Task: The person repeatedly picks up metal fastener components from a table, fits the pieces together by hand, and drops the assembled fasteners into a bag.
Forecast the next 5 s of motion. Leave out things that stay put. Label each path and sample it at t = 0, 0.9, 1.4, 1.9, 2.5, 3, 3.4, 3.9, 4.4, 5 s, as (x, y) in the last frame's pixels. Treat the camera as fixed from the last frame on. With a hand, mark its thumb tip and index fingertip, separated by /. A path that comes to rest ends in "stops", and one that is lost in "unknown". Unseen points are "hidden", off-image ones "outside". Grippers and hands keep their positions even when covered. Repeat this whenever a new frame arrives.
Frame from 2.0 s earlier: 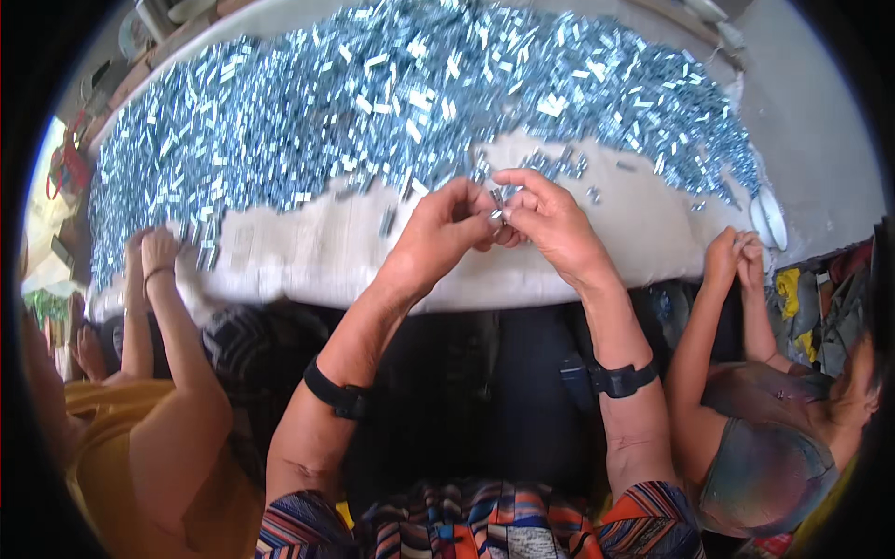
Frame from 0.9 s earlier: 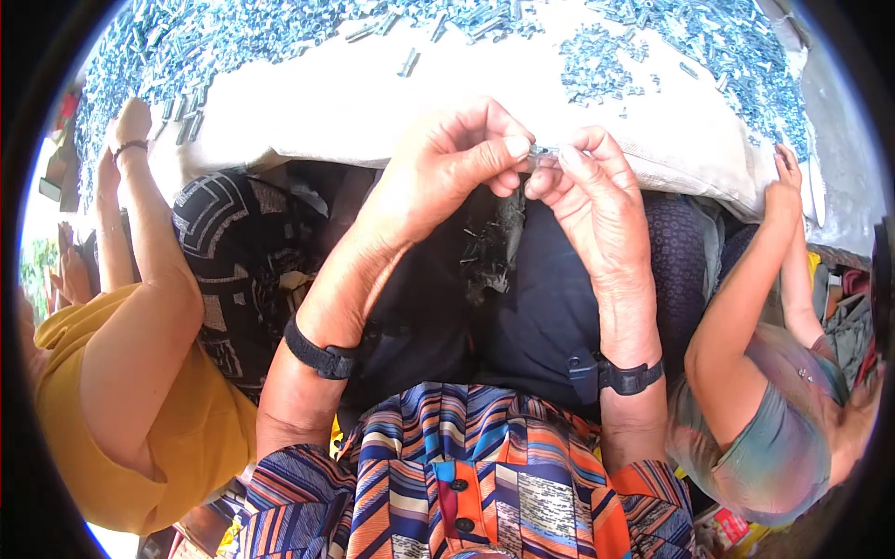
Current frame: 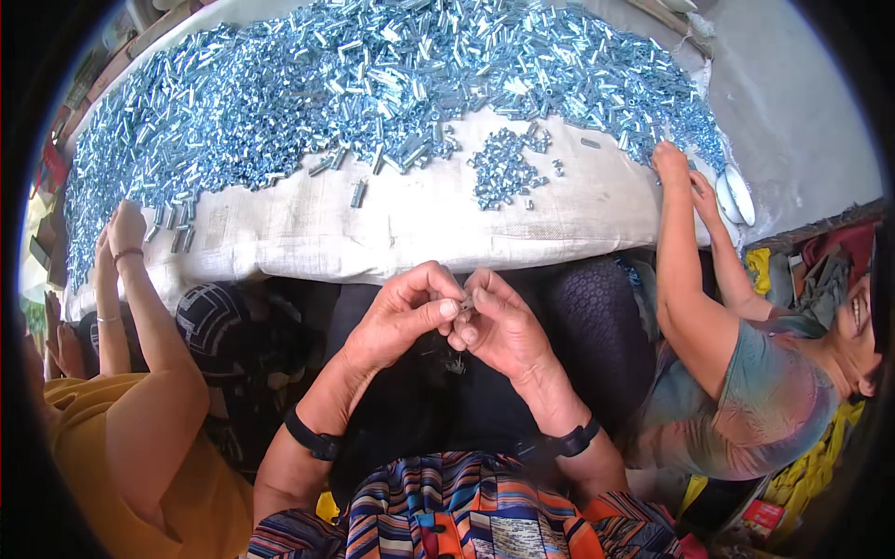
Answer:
metal anchor sleeve: (470, 302) (467, 283) (451, 296) (441, 311) (443, 315) (447, 324) (440, 325) (436, 320) hidden hidden
small metal cone nut: (463, 305) (457, 281) (443, 296) (436, 311) (436, 315) (441, 324) (434, 325) hidden hidden hidden
left hand: (456, 305)/(456, 306) (446, 284)/(450, 283) (428, 295)/(438, 290) (426, 312)/(431, 309) (428, 315)/(431, 313) (428, 324)/(431, 322) (427, 324)/(427, 321) (427, 306)/(423, 313) (438, 334)/(440, 320) (458, 155)/(462, 147)
right hand: (484, 287)/(478, 300) (485, 283)/(484, 284) (473, 295)/(472, 295) (460, 305)/(457, 307) (457, 309)/(458, 315) (463, 317)/(463, 324) (452, 320)/(456, 325) (508, 207)/(507, 214) (535, 121)/(540, 117) (525, 142)/(529, 144)

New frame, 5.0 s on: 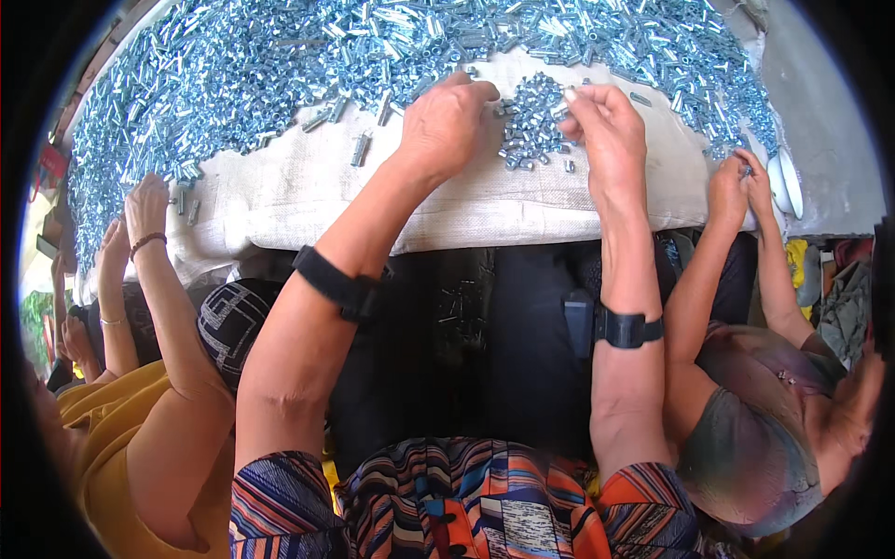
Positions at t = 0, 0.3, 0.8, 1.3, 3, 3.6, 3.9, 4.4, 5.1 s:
metal anchor sleeve: (562, 106) (573, 148) (567, 170) (472, 257) hidden hidden hidden hidden hidden
small metal cone nut: hidden hidden (469, 190) (454, 265) hidden hidden hidden hidden hidden
handful of metal fastener parts: hidden hidden hidden hidden (285, 68) (359, 73) (407, 92) (406, 108) hidden
left hand: (484, 105)/(489, 96) (495, 113)/(495, 106) (465, 191)/(467, 185) (442, 268)/(452, 256) (334, 68)/(307, 53) (397, 72)/(376, 49) (459, 94)/(440, 56) (453, 104)/(451, 66) (419, 102)/(417, 66)
right hand: (567, 95)/(571, 98) (584, 136)/(585, 137) (590, 165)/(588, 167) (502, 246)/(498, 242) (489, 310)/(487, 303) (522, 257)/(520, 254) (546, 181)/(551, 172) (488, 163)/(493, 143) (511, 291)/(510, 295)

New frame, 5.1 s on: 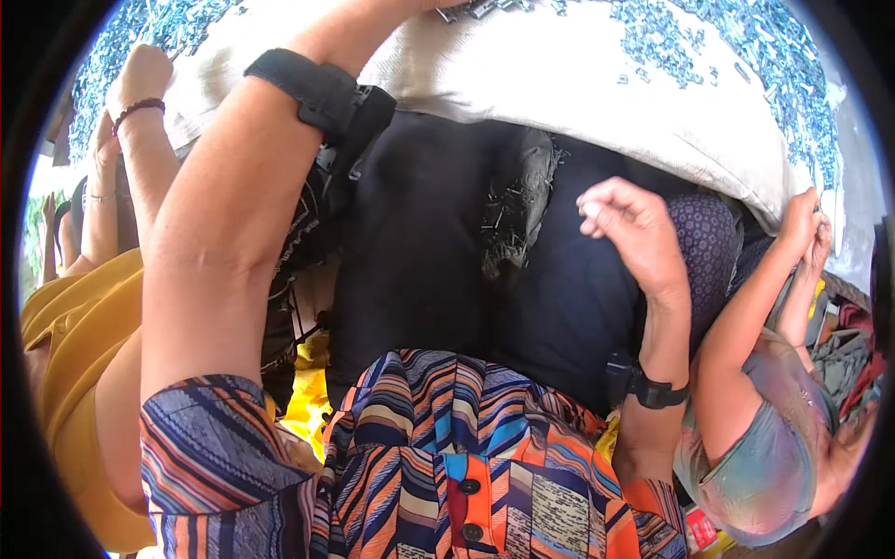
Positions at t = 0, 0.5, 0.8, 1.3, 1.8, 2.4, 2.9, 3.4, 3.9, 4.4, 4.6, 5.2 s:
frayed woven bag of fasteners: (517, 207) (517, 207) (517, 207) (508, 209) (509, 207) (524, 206) (523, 194) (522, 180) (511, 197) (517, 190) stops
left hand: outside outside (535, 78)/(523, 42) (467, 257)/(468, 232) (459, 276)/(462, 250) (461, 293)/(466, 268) (466, 311)/(472, 283) (476, 287)/(482, 260) (477, 292)/(485, 262) (509, 269)/(509, 250) (480, 257)/(476, 241) (472, 288)/(466, 281)
right hand: (588, 206)/(583, 211) (567, 212)/(562, 208) (521, 196)/(523, 176) (520, 154)/(527, 139) (557, 158)/(552, 147) (581, 170)/(584, 147) (528, 206)/(525, 200) (504, 204)/(512, 192) (503, 155)/(507, 153) (500, 165)/(491, 155) (531, 183)/(534, 172) (514, 290)/(522, 267)

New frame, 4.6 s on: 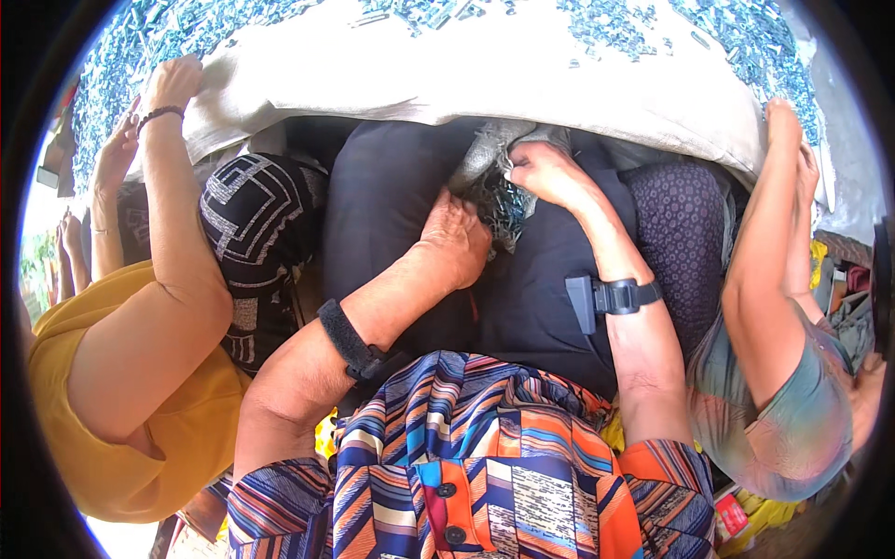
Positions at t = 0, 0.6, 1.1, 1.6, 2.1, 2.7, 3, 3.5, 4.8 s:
metal anchor sleeve: hidden hidden hidden hidden (482, 10) (549, 35) (563, 26) (569, 52) (582, 132)
small metal cone nut: hidden hidden hidden hidden hidden hidden hidden (491, 36) (571, 127)
frayed woven bag of fasteners: (501, 184) (506, 186) (506, 188) (506, 203) stops
left hand: (471, 250)/(466, 235) (466, 280)/(460, 275) (482, 278)/(478, 271) (388, 64)/(381, 61) (412, 34)/(407, 29) (411, 23)/(405, 24) (414, 20)/(403, 22) (479, 28)/(482, 29) (554, 124)/(557, 129)
right hand: (512, 174)/(515, 164) (509, 280)/(515, 258) (502, 280)/(511, 266) (526, 84)/(519, 71) (492, 17)/(487, 2) (553, 42)/(549, 14) (569, 27)/(569, 12) (599, 40)/(593, 43) (614, 132)/(607, 141)

